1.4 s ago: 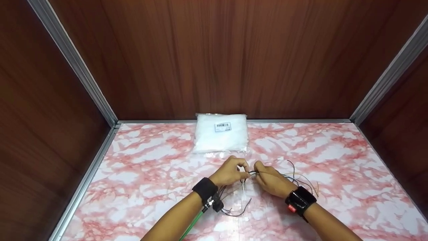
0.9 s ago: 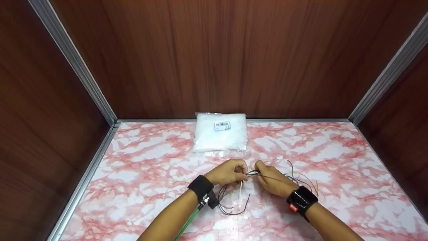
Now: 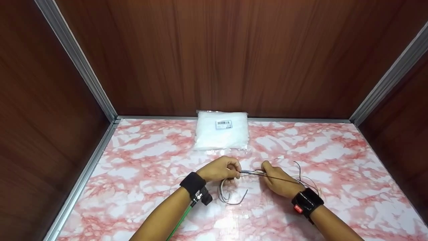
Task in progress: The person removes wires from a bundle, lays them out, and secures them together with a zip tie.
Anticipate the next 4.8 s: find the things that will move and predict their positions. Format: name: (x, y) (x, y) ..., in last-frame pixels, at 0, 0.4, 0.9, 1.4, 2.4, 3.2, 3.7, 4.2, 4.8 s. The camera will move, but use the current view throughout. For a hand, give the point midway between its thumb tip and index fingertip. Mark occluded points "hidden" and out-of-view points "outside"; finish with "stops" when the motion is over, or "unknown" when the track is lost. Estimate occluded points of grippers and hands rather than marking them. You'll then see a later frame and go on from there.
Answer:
bundle of thin colored wires: (250, 173) (248, 172) (246, 173) (247, 175) (247, 178) (235, 166) (235, 164) (238, 163) (244, 163)
left hand: (243, 173) (243, 169) (242, 169) (243, 172) (237, 174) (229, 160) (225, 159) (216, 158) (214, 158)
right hand: (264, 172) (256, 169) (253, 171) (254, 166) (263, 158) (249, 155) (249, 167) (266, 166) (282, 166)

